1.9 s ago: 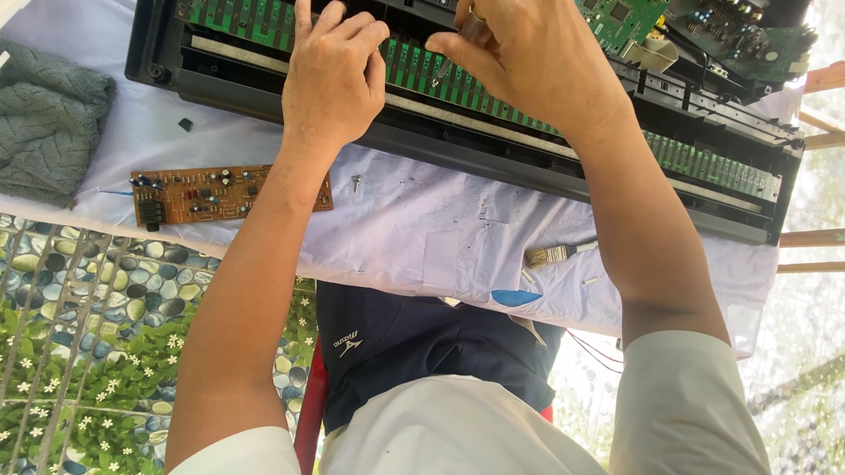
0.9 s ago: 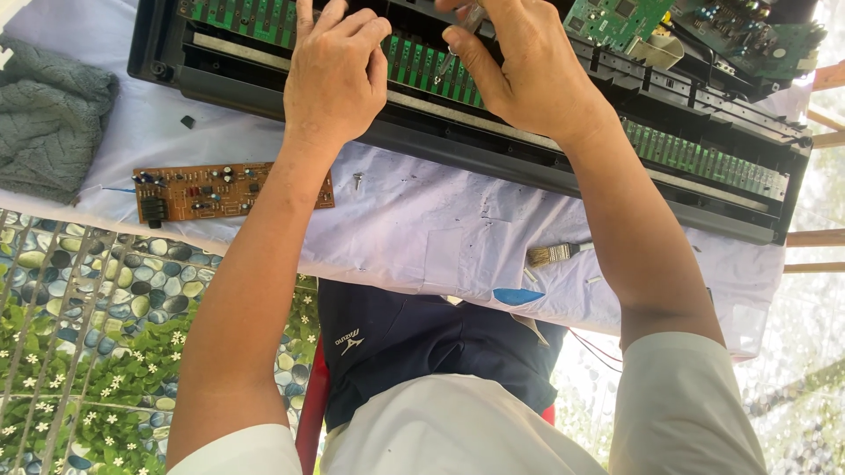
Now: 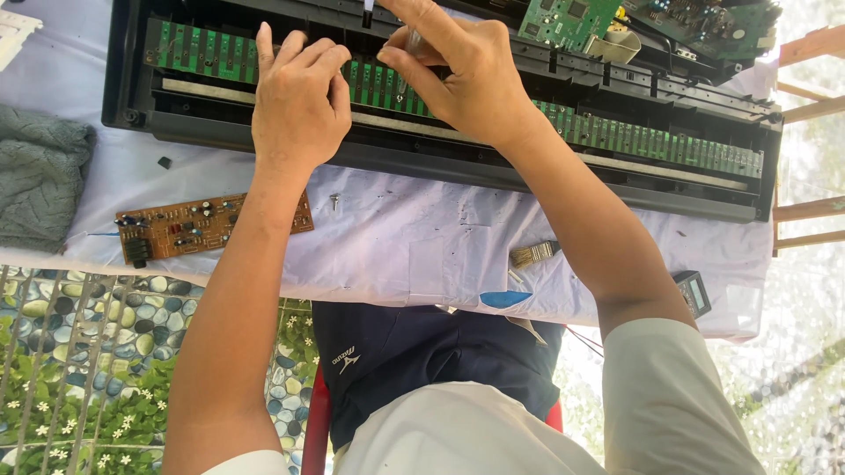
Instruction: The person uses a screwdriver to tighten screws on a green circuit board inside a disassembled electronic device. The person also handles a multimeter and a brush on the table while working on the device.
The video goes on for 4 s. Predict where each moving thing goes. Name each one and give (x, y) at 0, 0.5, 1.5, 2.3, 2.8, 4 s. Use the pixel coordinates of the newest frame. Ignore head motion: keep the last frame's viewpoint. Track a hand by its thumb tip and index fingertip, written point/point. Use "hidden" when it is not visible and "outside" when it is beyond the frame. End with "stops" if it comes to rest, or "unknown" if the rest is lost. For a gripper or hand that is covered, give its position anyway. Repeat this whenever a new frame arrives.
right hand: (385, 49)/outside (374, 50)/outside (392, 45)/(382, 11) (386, 50)/outside (393, 48)/outside (390, 46)/outside

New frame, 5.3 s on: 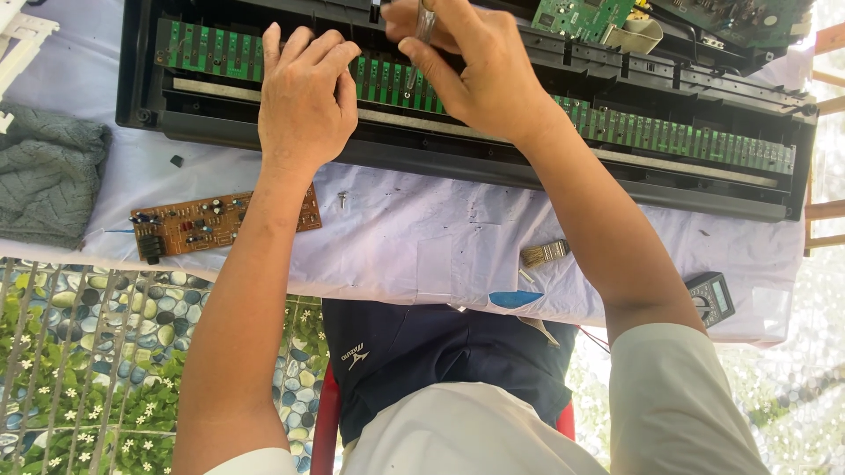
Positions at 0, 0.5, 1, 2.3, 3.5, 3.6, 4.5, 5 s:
right hand: (403, 45)/outside (403, 45)/outside (395, 49)/outside (399, 43)/(404, 6) (401, 44)/(402, 1) (405, 45)/outside (400, 39)/(414, 43) (410, 45)/outside

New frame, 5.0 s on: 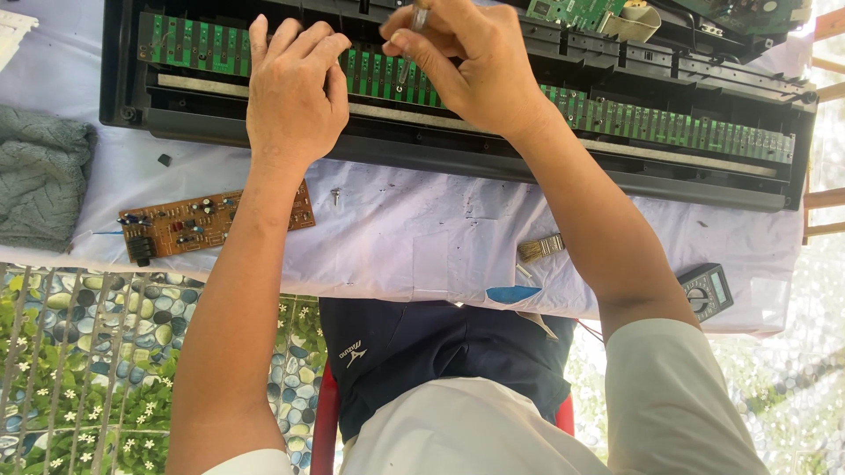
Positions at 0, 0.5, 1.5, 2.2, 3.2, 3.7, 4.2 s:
clear-handled screwdriver with brass cap: (415, 33) (416, 31) (410, 35) (404, 38) (385, 178) (380, 179) (291, 88)
left hand: (329, 60)/(346, 49) (328, 59)/(345, 48) (329, 59)/(344, 47) (329, 59)/(344, 47) (309, 62)/(328, 44) (273, 114)/(252, 70) (269, 119)/(250, 72)
right hand: (400, 36)/outside (395, 34)/outside (393, 31)/outside (383, 46)/outside (352, 183)/(338, 177) (355, 190)/(347, 189) (259, 97)/(259, 99)

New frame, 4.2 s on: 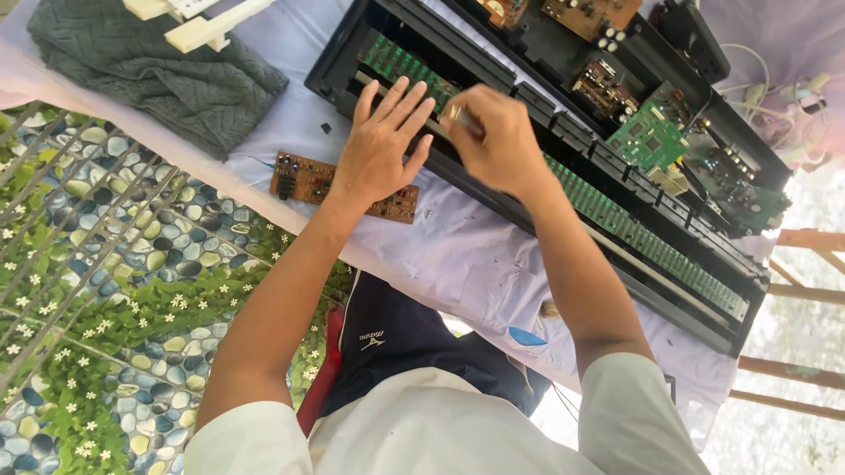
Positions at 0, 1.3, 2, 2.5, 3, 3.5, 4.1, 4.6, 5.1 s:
clear-handled screwdriver with brass cap: (475, 128) (413, 29) (422, 33) (422, 41) (427, 41) (426, 44) (413, 44) (424, 20) outside
left hand: (432, 136)/(434, 101) (423, 124)/(421, 113) stops
right hand: (449, 123)/(451, 125) (391, 31)/(394, 24) (391, 38)/(396, 32) (400, 37)/(393, 32) (401, 41)/(396, 38) (396, 41)/(390, 36) (389, 39)/(408, 46) (401, 19)/(410, 22) outside

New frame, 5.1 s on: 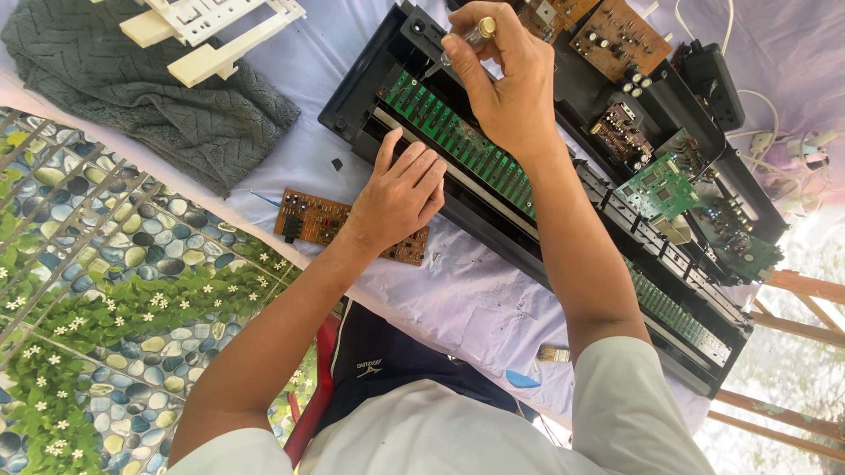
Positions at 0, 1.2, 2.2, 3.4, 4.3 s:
right hand: (449, 39)/(458, 29) (440, 40)/(454, 34) (418, 37)/(444, 40) (425, 54)/(450, 41) (442, 53)/(448, 45)

